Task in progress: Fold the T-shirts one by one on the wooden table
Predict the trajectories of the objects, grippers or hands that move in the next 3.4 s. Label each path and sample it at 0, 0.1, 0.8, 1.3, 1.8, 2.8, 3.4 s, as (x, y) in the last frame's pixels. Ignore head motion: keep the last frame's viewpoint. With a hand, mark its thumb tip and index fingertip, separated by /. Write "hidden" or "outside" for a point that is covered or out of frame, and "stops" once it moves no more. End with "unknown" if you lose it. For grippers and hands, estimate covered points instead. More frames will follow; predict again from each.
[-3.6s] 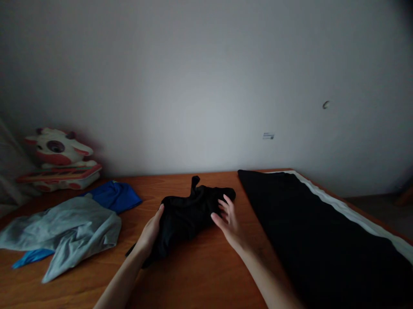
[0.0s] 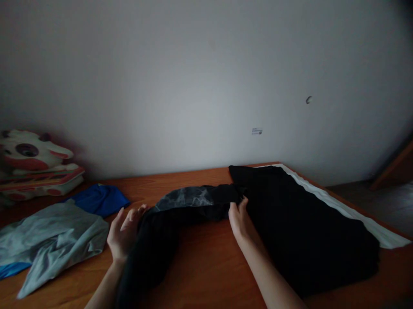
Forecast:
black T-shirt with gray patterned band: hidden hidden (185, 229) (185, 229) (184, 227) (179, 218) (175, 223)
left hand: (125, 214)/(131, 220) (125, 209)/(132, 217) (173, 227)/(177, 226) (180, 230)/(182, 233) (172, 216)/(172, 224) (137, 202)/(143, 207) (183, 239)/(189, 247)

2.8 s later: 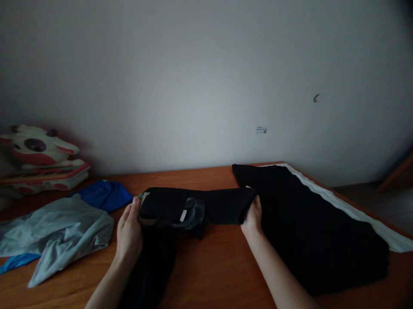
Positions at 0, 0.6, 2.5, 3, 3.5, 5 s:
black T-shirt with gray patterned band: (182, 215) (178, 220) (185, 231) (183, 233) (182, 235) (180, 243)
left hand: (141, 197)/(147, 203) (187, 236)/(192, 243) unknown
right hand: (245, 192)/(246, 186) (197, 218)/(197, 209) (221, 204)/(223, 197) (229, 202)/(230, 190) (225, 195)/(228, 200) (217, 213)/(223, 221)

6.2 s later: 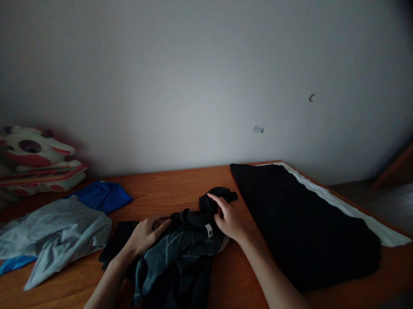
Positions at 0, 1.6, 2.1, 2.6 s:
left hand: (170, 220)/(172, 221) (137, 205)/(132, 204) (163, 222)/(161, 210) (167, 247)/(170, 216)
right hand: (219, 216)/(208, 195) (213, 207)/(217, 193) (210, 217)/(214, 209) (211, 235)/(211, 213)

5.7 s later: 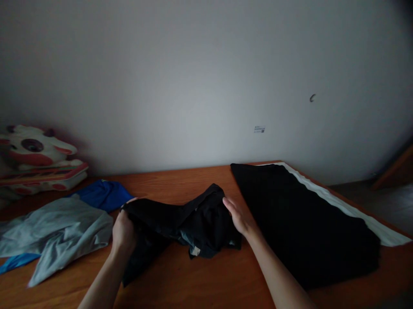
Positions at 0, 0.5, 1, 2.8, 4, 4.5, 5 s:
black T-shirt with gray patterned band: (183, 225) (188, 228) (190, 236) (182, 226) (184, 214) (185, 236) (185, 237)
left hand: (133, 203)/(142, 200) (174, 221)/(170, 210) (146, 199)/(149, 201) (105, 189)/(103, 192) unknown
right hand: (224, 198)/(216, 196) (215, 210)/(212, 203) (222, 204)/(219, 202) (241, 178)/(241, 176) (255, 200)/(253, 199) (244, 215)/(249, 219) (249, 200)/(256, 202)

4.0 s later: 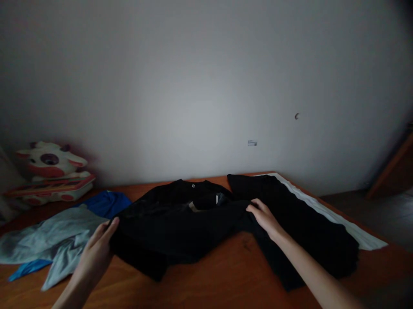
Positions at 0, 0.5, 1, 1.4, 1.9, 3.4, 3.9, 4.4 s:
black T-shirt with gray patterned band: (184, 221) (185, 242) (185, 245) (188, 244) (187, 244) (180, 237) stops
right hand: (247, 207)/(246, 207) (238, 221)/(243, 226) (243, 208)/(250, 210) (241, 197)/(241, 194) (214, 224)/(217, 209) (209, 220)/(213, 207) (207, 217)/(211, 205) (205, 217)/(210, 207)

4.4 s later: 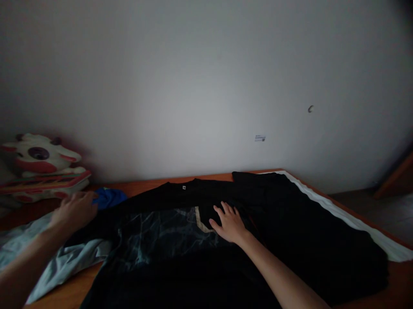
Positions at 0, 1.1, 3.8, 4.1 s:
black T-shirt with gray patterned band: (181, 240) (186, 236) (193, 261) (187, 233)
left hand: (107, 203)/(108, 202) (166, 208)/(166, 201) unknown
right hand: (210, 219)/(215, 208) (202, 199)/(210, 191) (326, 298)/(308, 292) (265, 268)/(257, 237)

